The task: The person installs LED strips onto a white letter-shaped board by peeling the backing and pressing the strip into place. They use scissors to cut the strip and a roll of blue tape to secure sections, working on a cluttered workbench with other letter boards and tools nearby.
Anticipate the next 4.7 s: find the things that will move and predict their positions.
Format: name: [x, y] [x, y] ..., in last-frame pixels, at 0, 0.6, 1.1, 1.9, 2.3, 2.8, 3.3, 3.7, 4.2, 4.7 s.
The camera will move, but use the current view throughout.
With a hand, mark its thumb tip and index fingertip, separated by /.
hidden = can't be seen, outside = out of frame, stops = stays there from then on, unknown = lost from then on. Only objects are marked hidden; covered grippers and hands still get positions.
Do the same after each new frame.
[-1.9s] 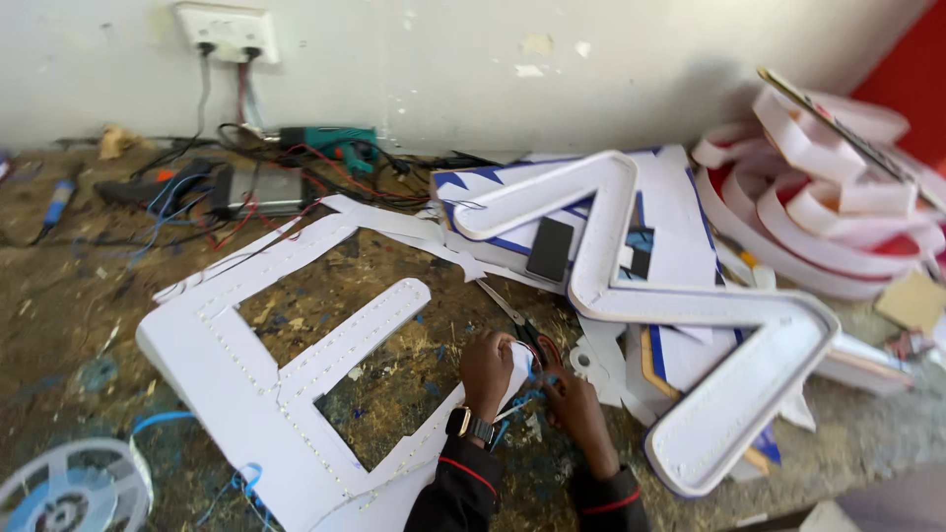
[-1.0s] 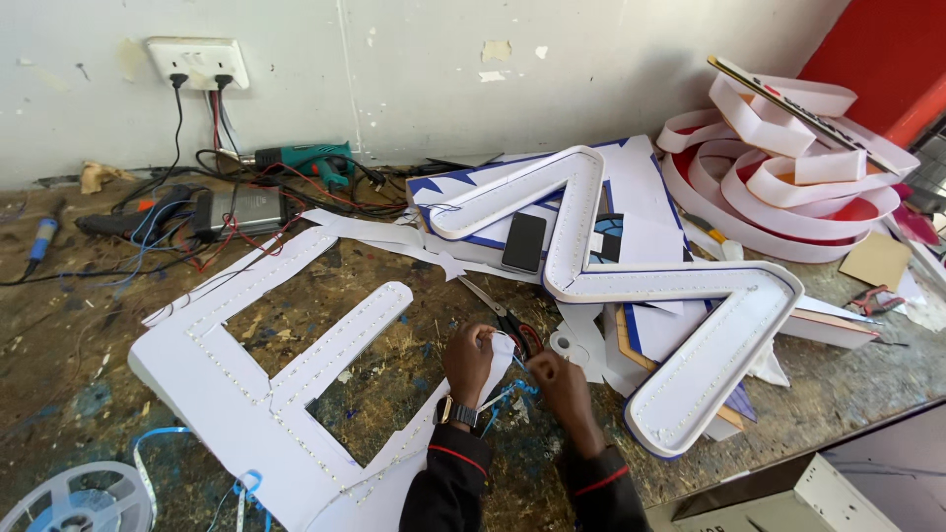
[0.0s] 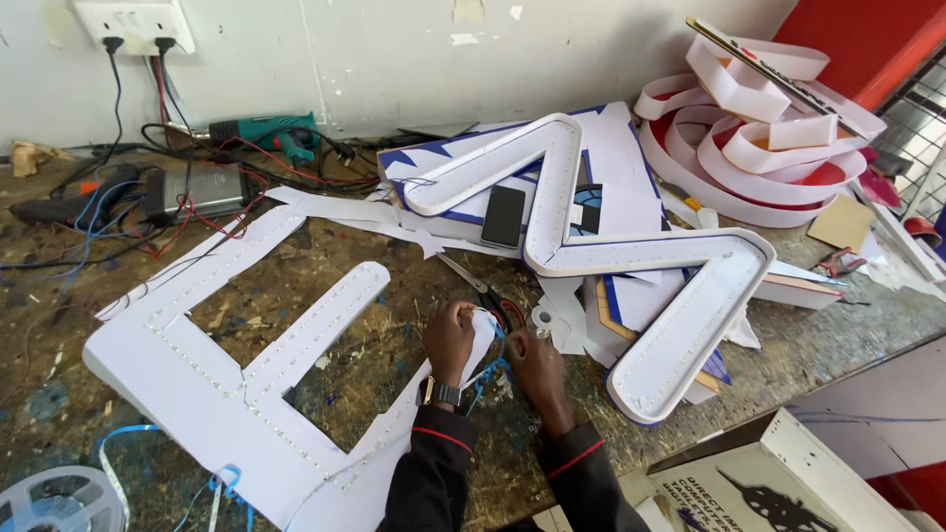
white LED strip: [480, 375] [479, 377] [477, 368] [478, 376] [475, 384] [476, 395] [502, 351] [492, 381] [430, 410] [465, 417]
blue peel-off backing ribbon: [489, 371] [521, 392] [513, 397] [513, 397] [513, 397] [513, 397] [513, 397] [513, 397] [485, 413] [464, 455]
left hand: [469, 315]/[474, 311] [469, 315]/[473, 312] [467, 314]/[472, 313] [472, 312]/[470, 311] [472, 313]/[468, 310] [473, 311]/[467, 311] [518, 361]/[506, 364] [501, 410]/[500, 440] [403, 457]/[413, 474] [431, 470]/[438, 466]
right hand: [514, 338]/[514, 340] [537, 334]/[546, 312] [485, 312]/[490, 321] [488, 317]/[492, 323] [492, 318]/[495, 325] [490, 317]/[496, 330] [493, 312]/[506, 335] [496, 311]/[496, 320] [489, 386]/[478, 381] [421, 525]/outside

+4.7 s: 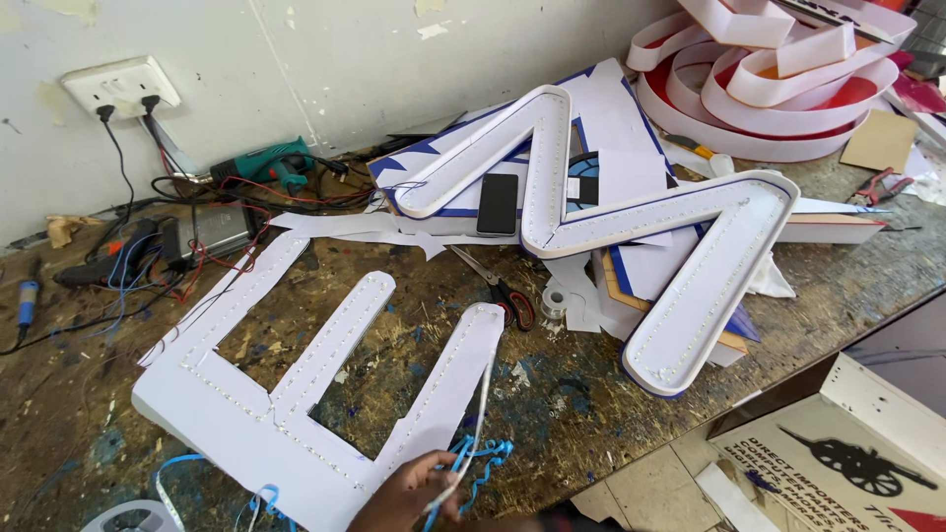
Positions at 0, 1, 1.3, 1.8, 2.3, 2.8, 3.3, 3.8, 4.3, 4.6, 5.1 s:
white LED strip: [480, 414] [435, 398] [470, 346] [481, 347] [507, 356] [505, 338] [507, 330] [489, 323] [490, 329] [493, 337] [479, 357]
blue peel-off backing ribbon: [479, 452] [269, 508] [269, 508] [311, 500] [316, 507] [273, 512] stops
left hand: [451, 470]/[462, 464] [380, 421]/[388, 404] [454, 377]/[451, 378] [477, 369]/[475, 353] [503, 397]/[514, 383] [507, 344]/[513, 368] [506, 328]/[506, 328] [491, 326]/[495, 320] [486, 332]/[493, 339] [487, 346]/[481, 359] [475, 369]/[474, 384]
right hand: [423, 531]/outside [484, 311]/[484, 316] [488, 304]/[488, 313] [492, 317]/[499, 319] [486, 319]/[504, 316] [492, 314]/[505, 329] [501, 312]/[506, 315] [495, 302]/[487, 309] [494, 311]/[493, 315] stops

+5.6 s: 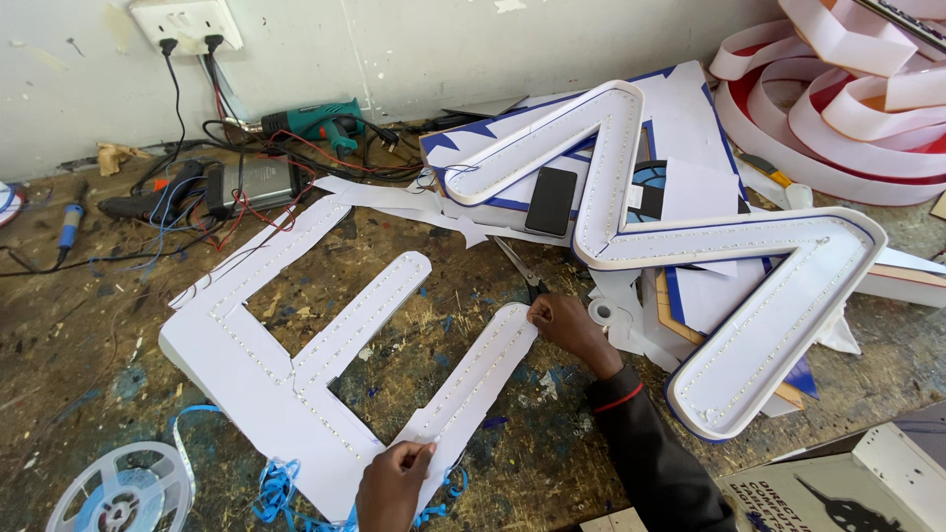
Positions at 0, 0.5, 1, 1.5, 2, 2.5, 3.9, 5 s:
white LED strip: [476, 387] [472, 399] [471, 396] [468, 397] [470, 398] [465, 405] [450, 410] [422, 453]
left hand: [433, 442]/[436, 457] [422, 465]/[428, 491] [427, 463]/[414, 493] [431, 469]/[411, 491] [431, 468]/[413, 489] [430, 467]/[413, 489] [440, 437]/[428, 434] [388, 512]/outside
right hand: [532, 315]/[531, 321] [535, 316]/[534, 323] [531, 317]/[532, 322] [534, 317]/[531, 319] [533, 321]/[530, 318] [481, 400]/[504, 342] [469, 422]/[460, 381] [449, 441]/[444, 391]

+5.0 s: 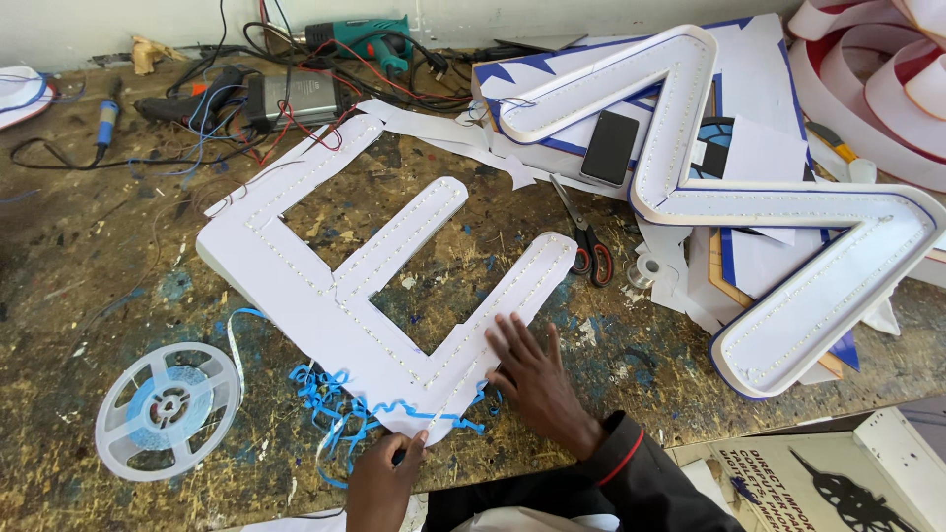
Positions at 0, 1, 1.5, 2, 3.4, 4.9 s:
white LED strip: [461, 381] [461, 380] [484, 351] [495, 360] [488, 356] [484, 379]
blue peel-off backing ribbon: [337, 408] [331, 403] [333, 420] [333, 420] [355, 418] [367, 419]
left hand: [425, 432]/[426, 463] [357, 452]/[338, 417] [456, 439]/[439, 394] [469, 441]/[452, 413] [406, 480]/[390, 501] [474, 417]/[468, 420]
right hand: [490, 373]/[489, 325] [484, 381]/[477, 338] [549, 311]/[565, 291] [550, 294]/[537, 297] [522, 296]/[525, 299] [496, 389]/[484, 348]

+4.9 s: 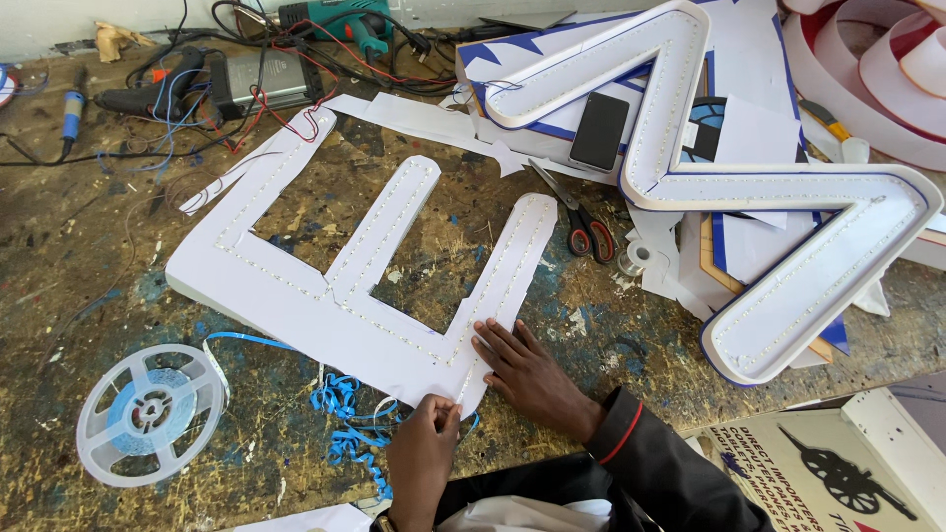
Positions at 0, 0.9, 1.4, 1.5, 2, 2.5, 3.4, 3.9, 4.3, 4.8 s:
white LED strip: [471, 371] [484, 343] [512, 340] [533, 325] [497, 345] [495, 346] [493, 347] [488, 347] stops
left hand: [462, 409]/[457, 413] [470, 400]/[466, 426] [525, 381]/[521, 404] [555, 382]/[544, 411] [476, 419]/[480, 438] [474, 419]/[478, 440] [474, 416]/[477, 436] [460, 408]/[456, 439] stops
right hand: [484, 381]/[471, 340] [532, 245]/[531, 221] [530, 244]/[533, 219] [530, 244]/[533, 219] [521, 236]/[532, 221] [520, 235]/[530, 223] [511, 335]/[501, 298] [506, 340]/[501, 299] [504, 347]/[493, 312] [488, 415]/[475, 357]

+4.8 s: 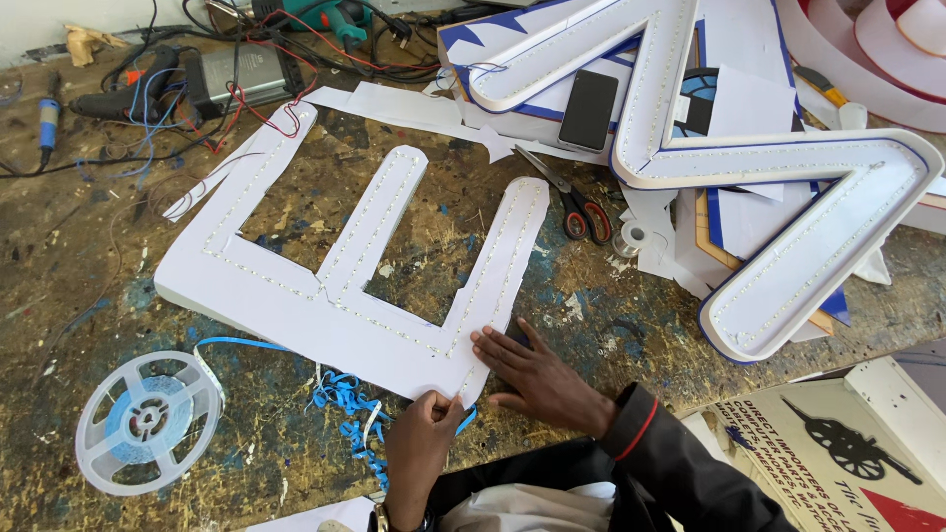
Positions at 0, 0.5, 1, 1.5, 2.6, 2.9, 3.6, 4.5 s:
white letter E board: [364, 238] [364, 238] [364, 238] [364, 238] [372, 247] [383, 257] [397, 261] [399, 256]
white LED strip: [482, 328] [493, 326] [493, 330] [491, 332] [414, 424] [410, 414] [420, 390] [390, 329]
blue peel-off backing ribbon: [352, 406] [352, 406] [352, 406] [352, 406] [362, 427] [370, 436] [393, 404] [328, 343]
left hand: [462, 397]/[453, 427] [469, 401]/[462, 428] [468, 401]/[449, 437] [457, 411]/[458, 425] [389, 420]/[373, 449] [342, 408]/[353, 404] [343, 382]/[378, 403] [306, 353]/[299, 333]
right hand: [486, 404]/[470, 347] [487, 404]/[468, 361] [485, 405]/[462, 383] [469, 410]/[458, 404] [431, 404]/[407, 327] [479, 393]/[438, 320] [494, 389]/[455, 314] [488, 363]/[466, 317]

